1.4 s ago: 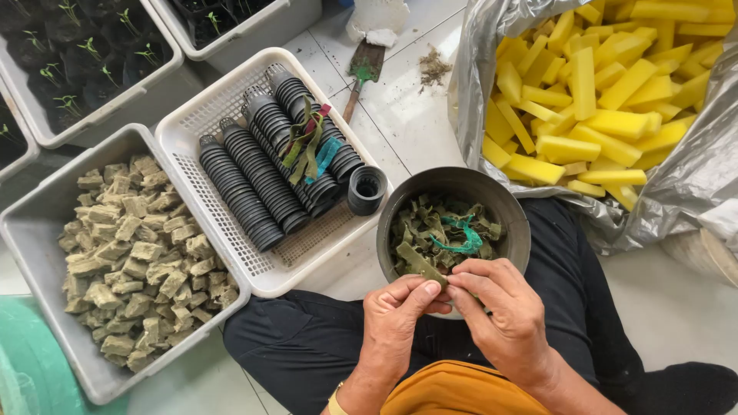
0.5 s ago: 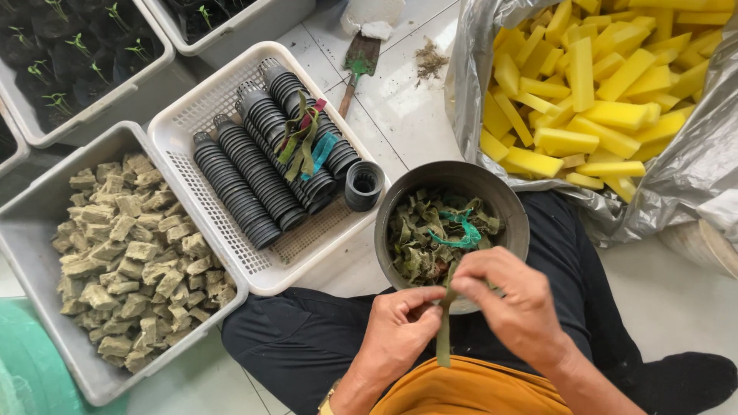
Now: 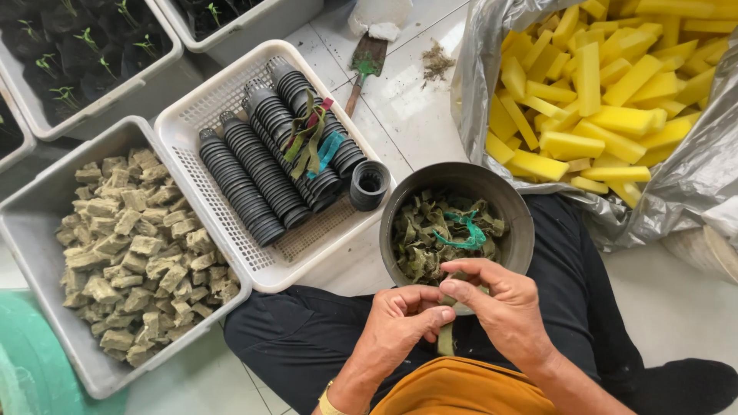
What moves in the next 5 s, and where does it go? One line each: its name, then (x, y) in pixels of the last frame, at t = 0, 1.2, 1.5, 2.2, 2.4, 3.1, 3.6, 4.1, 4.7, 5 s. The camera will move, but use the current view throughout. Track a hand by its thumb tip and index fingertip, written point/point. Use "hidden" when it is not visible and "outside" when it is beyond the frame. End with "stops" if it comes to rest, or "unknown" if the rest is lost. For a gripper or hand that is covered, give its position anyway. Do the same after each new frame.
olive green fabric strip: (446, 314) (301, 118) stops
olive green fabric strip: hidden hidden hidden (460, 269) (464, 273) (448, 277) (458, 265) (465, 257) (465, 292) (456, 295)
left hand: (448, 310)/(452, 300) (314, 218)/(317, 212) (396, 297)/(396, 285) (459, 290)/(453, 270) (457, 285)/(456, 276) (426, 273)/(429, 272) (412, 262)/(417, 261) (465, 280)/(480, 277) (463, 309)/(473, 294) (455, 320)/(460, 301)
right hand: (452, 285)/(447, 270) (460, 263)/(460, 250) (421, 283)/(432, 251) (476, 277)/(464, 259) (477, 280)/(468, 267) (462, 285)/(463, 273) (510, 264)/(502, 255) (494, 269)/(487, 262) (469, 295)/(468, 277) (489, 265)/(489, 264)

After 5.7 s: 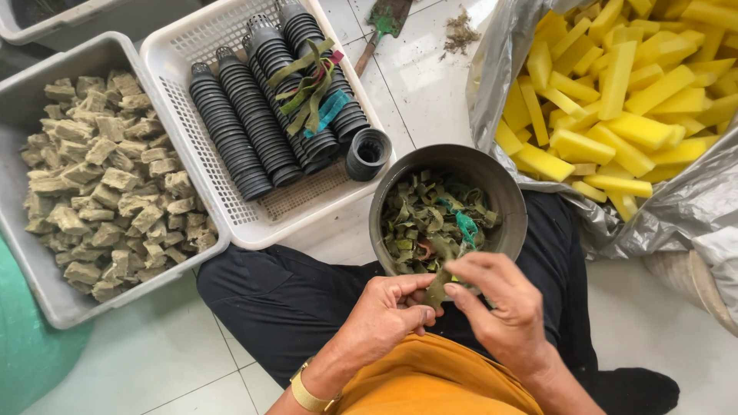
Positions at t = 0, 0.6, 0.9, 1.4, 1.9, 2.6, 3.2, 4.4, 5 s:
olive green fabric strip: (436, 289) (446, 290) (449, 298) (447, 311) (443, 313) (449, 316) (447, 313) (445, 313) (447, 321)
left hand: (432, 313)/(445, 279) (441, 322)/(454, 282) (440, 340)/(451, 277) (437, 344)/(460, 284) (435, 343)/(456, 287) (435, 354)/(453, 287) (443, 312)/(452, 299) (433, 320)/(441, 296) (435, 331)/(447, 304)
right hand: (452, 286)/(453, 264) (449, 295)/(453, 274) (489, 249)/(493, 238) (461, 281)/(468, 274) (454, 291)/(456, 280) (472, 287)/(472, 263) (454, 304)/(456, 291) (461, 308)/(469, 294) (492, 281)/(499, 278)

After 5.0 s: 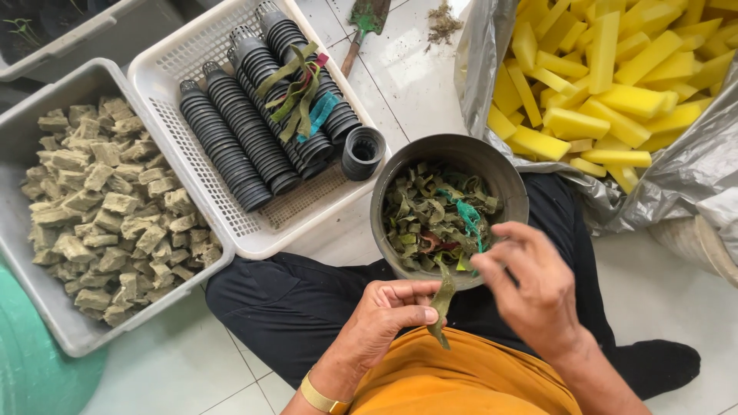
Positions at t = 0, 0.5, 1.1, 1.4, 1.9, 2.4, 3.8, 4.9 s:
olive green fabric strip: (443, 303) (440, 306) (443, 296) (437, 293) (437, 307) (433, 311) (424, 294) (412, 275)
left hand: (431, 314)/(441, 287) (439, 301)/(445, 296) (436, 294)/(441, 291) (430, 294)/(437, 283) (429, 304)/(438, 286) (426, 308)/(435, 288) (432, 271)/(443, 275) (409, 262)/(411, 256)
right hand: (481, 257)/(488, 254) (466, 268)/(471, 271) (454, 288)/(458, 283) (462, 275)/(464, 260) (486, 244)/(490, 244) (478, 252)/(480, 246) (464, 269)/(460, 256) (643, 203)/(644, 191)

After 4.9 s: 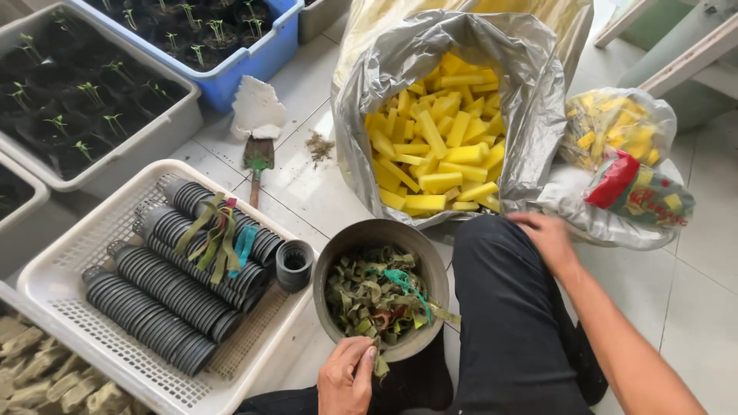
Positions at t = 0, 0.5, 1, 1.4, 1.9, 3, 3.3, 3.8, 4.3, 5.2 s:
olive green fabric strip: (377, 360) (373, 352) (367, 343) (369, 337) (378, 372) (393, 338) (401, 342) (420, 344) (391, 342) (385, 362)
silver plastic bag of yellow sponge pieces: (447, 133) (448, 106) (473, 90) (481, 66) (492, 100) (442, 158) stops
round metal bowl of fabric strips: (381, 289) (381, 288) (379, 284) (370, 276) (374, 303) (378, 316) stops
left hand: (370, 349)/(370, 343) (364, 337)/(363, 333) (358, 331)/(358, 325) (357, 323)/(356, 318) (367, 357)/(365, 357) (379, 333)/(381, 327) (393, 339)/(397, 330) (408, 338)/(415, 335) (385, 347)/(387, 337) (377, 362)/(384, 361)
right hand: (517, 225)/(513, 216) (464, 168)/(460, 174) (508, 115)/(505, 119) (516, 142)/(513, 143) (505, 206)/(506, 199) (419, 284)/(414, 271) (404, 324)/(396, 305) (422, 316)/(414, 321) (402, 334)/(395, 321) (396, 333)/(392, 331)

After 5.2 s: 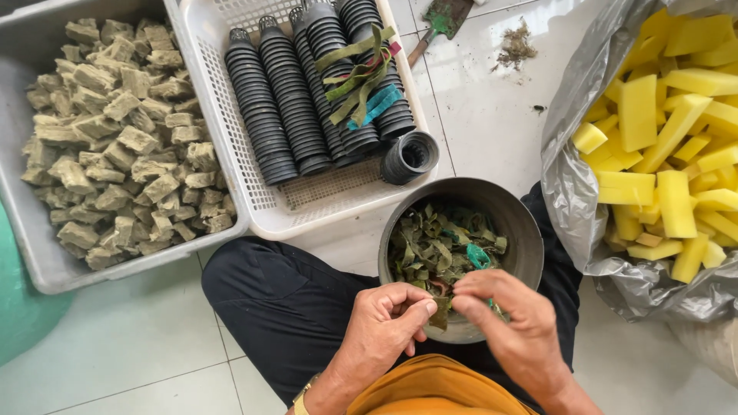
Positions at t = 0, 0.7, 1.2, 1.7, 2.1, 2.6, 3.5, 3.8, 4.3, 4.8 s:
olive green fabric strip: (438, 310) (448, 324) (436, 302) (436, 310) (431, 307) (435, 301) (435, 307) (433, 295) (426, 288) (430, 309)
left hand: (431, 304)/(436, 307) (445, 315)/(448, 317) (424, 299)/(431, 295) (416, 305)/(424, 306) (416, 307)/(421, 301) (428, 310)/(433, 305) (424, 306)/(427, 304) (426, 300)/(431, 298) (405, 287)/(413, 284) (428, 318)/(429, 309)
right hand: (468, 296)/(464, 290) (459, 309)/(457, 307) (452, 310)/(455, 289) (484, 279)/(482, 280) (455, 315)/(463, 278) (450, 310)/(459, 286) (478, 288)/(482, 270) (446, 311)/(460, 281) (462, 302)/(476, 282) (473, 296)/(477, 282)

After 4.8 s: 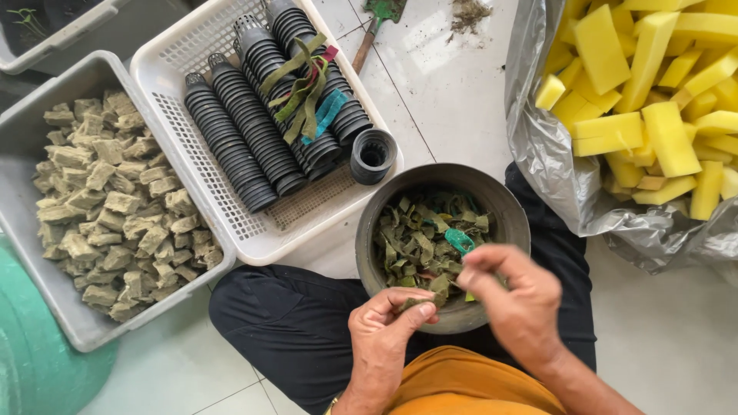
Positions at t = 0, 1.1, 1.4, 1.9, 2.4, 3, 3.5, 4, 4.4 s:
right hand: (466, 276)/(468, 261) (475, 259)/(479, 245) (448, 295)/(450, 270) (455, 300)/(457, 265) (478, 268)/(485, 253) (463, 278)/(469, 255) (475, 277)/(482, 253) (482, 263)/(484, 250) (446, 296)/(450, 272)

